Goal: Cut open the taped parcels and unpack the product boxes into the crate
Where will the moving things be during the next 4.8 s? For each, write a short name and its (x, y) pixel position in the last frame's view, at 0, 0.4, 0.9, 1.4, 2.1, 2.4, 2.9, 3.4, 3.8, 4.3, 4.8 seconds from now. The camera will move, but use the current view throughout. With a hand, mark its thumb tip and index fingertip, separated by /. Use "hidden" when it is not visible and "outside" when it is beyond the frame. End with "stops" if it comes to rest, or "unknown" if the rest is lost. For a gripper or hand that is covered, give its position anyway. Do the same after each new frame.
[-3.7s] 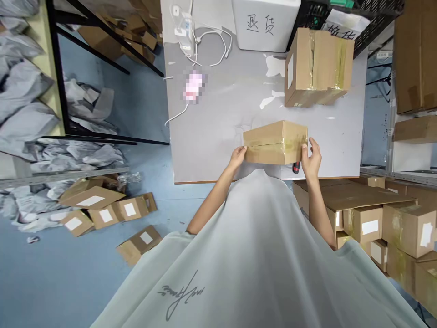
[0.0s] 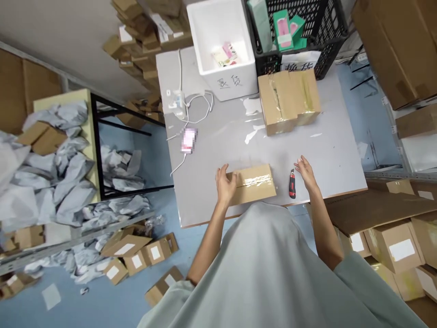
small taped cardboard parcel: (253, 184) (254, 181) (254, 181) (254, 181) (250, 184) (244, 186) (245, 186) (245, 186) (244, 186) (246, 185) (250, 183)
taped cardboard parcel with white label: (277, 102) (277, 102) (286, 101) (298, 97) stops
cardboard parcel with yellow tape: (305, 95) (305, 95) (318, 93) (329, 86) stops
red and black utility knife: (292, 184) (292, 184) (292, 184) (292, 184) (291, 180) (283, 179) (224, 199) (224, 199) (223, 199) (238, 192) (291, 179)
left hand: (235, 173)/(229, 164) (267, 128)/(255, 124) (283, 119)/(274, 116) (293, 128)/(281, 120) (241, 186)/(229, 172) (232, 197)/(228, 179) (237, 197)/(231, 178) (237, 197)/(232, 178) (236, 198)/(232, 178) (233, 197)/(229, 178) (236, 192)/(228, 178)
right hand: (298, 159)/(300, 153) (307, 116)/(321, 117) (318, 110)/(320, 111) (319, 124)/(324, 124) (290, 178)/(293, 175) (288, 173)/(288, 166) (229, 195)/(242, 190) (229, 193)/(239, 188) (227, 193)/(237, 188) (240, 187)/(243, 186) (282, 178)/(287, 176)

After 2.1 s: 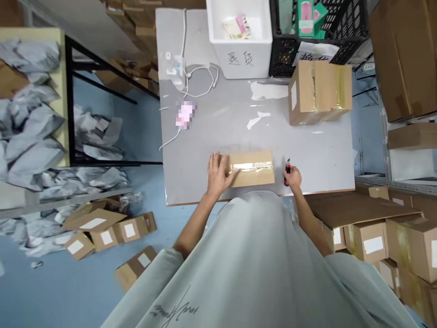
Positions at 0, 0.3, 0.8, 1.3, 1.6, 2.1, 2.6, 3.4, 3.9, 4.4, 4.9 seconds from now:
small taped cardboard parcel: (249, 169) (242, 171) (243, 171) (243, 171) (242, 171) (243, 170) (248, 169) (232, 170) (255, 168) (257, 178) (256, 176)
red and black utility knife: (287, 172) (287, 167) (234, 176) (234, 176) (233, 176) (244, 172) (293, 168) (272, 179) (281, 168) (279, 183) (242, 189)
left hand: (239, 170)/(227, 155) (229, 179)/(225, 162) (232, 181)/(228, 162) (233, 181)/(229, 162) (232, 182)/(229, 162) (229, 181)/(226, 161) (233, 176)/(225, 161) (202, 165)/(198, 163) unknown
right hand: (286, 171)/(288, 169) (287, 164)/(287, 158) (226, 177)/(239, 175) (225, 176)/(236, 172) (223, 175)/(233, 172) (238, 171)/(240, 171) (281, 168)/(284, 168) (271, 166)/(267, 173) (276, 165)/(278, 164) (275, 178)/(280, 176) (240, 188)/(245, 189)

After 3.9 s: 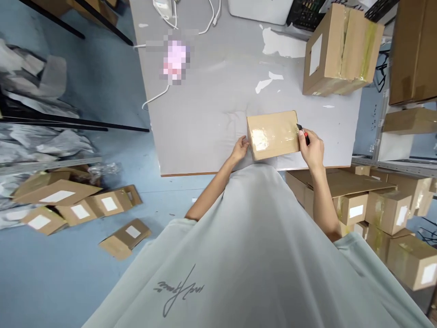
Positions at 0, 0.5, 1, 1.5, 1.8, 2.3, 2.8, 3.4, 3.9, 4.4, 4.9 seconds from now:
small taped cardboard parcel: (272, 135) (275, 146) (275, 143) (274, 143) (275, 144) (275, 144) (272, 146) (272, 141) (268, 137) stops
red and black utility knife: (305, 136) (304, 150) (264, 155) (258, 154) (260, 159) (261, 164) (275, 168) (298, 162) (297, 143) (295, 143) (293, 142)
right hand: (301, 132)/(296, 133) (298, 145)/(297, 146) (259, 154)/(261, 157) (256, 157)/(261, 158) (258, 161)/(261, 164) (259, 167)/(264, 170) (272, 166)/(273, 168) (292, 156)/(291, 157) (297, 143)/(292, 138) stops

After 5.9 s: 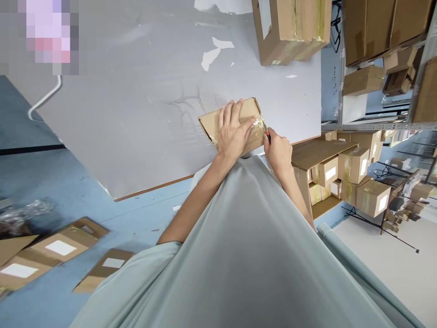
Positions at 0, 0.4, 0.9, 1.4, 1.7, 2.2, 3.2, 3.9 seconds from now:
small taped cardboard parcel: (234, 127) (232, 126) (233, 127) (209, 138) (204, 138) (227, 128) stops
red and black utility knife: (268, 136) (265, 127) (272, 145) (253, 138) (251, 142) (268, 120) (223, 135) (240, 131)
left hand: (255, 124)/(256, 116) (255, 124)/(255, 113) (254, 126)/(252, 111) (190, 148)/(175, 124) (167, 155)/(161, 134) (192, 139)/(187, 122) (208, 146)/(200, 127) (205, 145)/(195, 127)
right hand: (267, 136)/(266, 133) (265, 129)/(264, 128) (271, 146)/(271, 144) (246, 126)/(245, 133) (241, 128)/(245, 136) (264, 121)/(260, 123) (203, 138)/(213, 135) (229, 131)/(227, 134)

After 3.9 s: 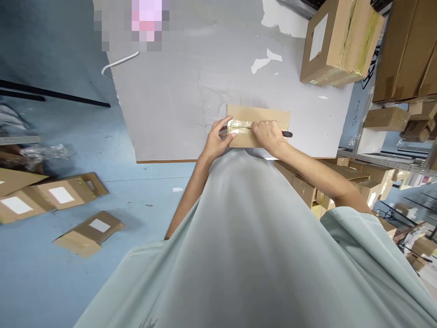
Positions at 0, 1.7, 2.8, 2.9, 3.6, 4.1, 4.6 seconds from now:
small taped cardboard parcel: (257, 128) (263, 130) stops
red and black utility knife: (270, 131) (293, 130) (248, 141) (246, 140) (248, 142) (246, 154) (293, 147)
left hand: (236, 135)/(231, 117) (240, 131)/(238, 118) (245, 120)/(244, 111) (245, 119)/(245, 111) (244, 116)/(246, 111) (247, 112)/(245, 110) (268, 122)/(266, 110)
right hand: (261, 129)/(256, 131) (291, 126)/(288, 126) (247, 143)/(246, 142) (245, 142)/(245, 141) (248, 147)/(249, 144) (249, 154)/(248, 151) (290, 144)/(288, 145)

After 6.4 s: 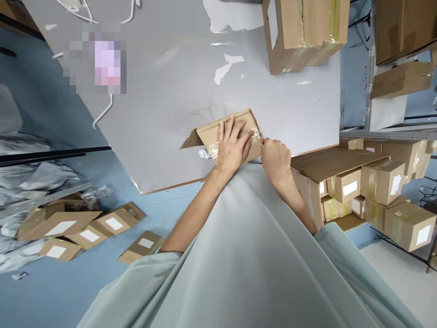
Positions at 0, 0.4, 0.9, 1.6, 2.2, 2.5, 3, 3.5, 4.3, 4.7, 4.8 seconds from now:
small taped cardboard parcel: (229, 138) (229, 139) (227, 135) (234, 140) (234, 137) (239, 130) (242, 131) (244, 134) (231, 136) (260, 133) (268, 133)
red and black utility knife: (264, 141) (266, 146) (268, 143) (285, 133) (289, 139) stops
crumpled white packing paper: (203, 154) (203, 154) (203, 154) (203, 154) (202, 155) (204, 152) (205, 149) (212, 140) hidden hidden hidden
left hand: (254, 139)/(255, 133) (254, 138)/(254, 134) (251, 136)/(250, 131) (194, 166)/(176, 161) (190, 152)/(185, 149) (189, 144)/(195, 139) (210, 151)/(204, 146) (220, 146)/(217, 140) (172, 139)/(190, 141) (205, 135)/(215, 143) (218, 132)/(227, 139)
right hand: (267, 145)/(264, 149) (270, 148)/(268, 151) (269, 146)/(267, 145) (285, 129)/(284, 126) (245, 141)/(253, 114) (253, 140)/(265, 114) (253, 137)/(268, 117) (250, 138)/(265, 117) (253, 138)/(259, 121) (290, 126)/(284, 120) (295, 124)/(290, 121)

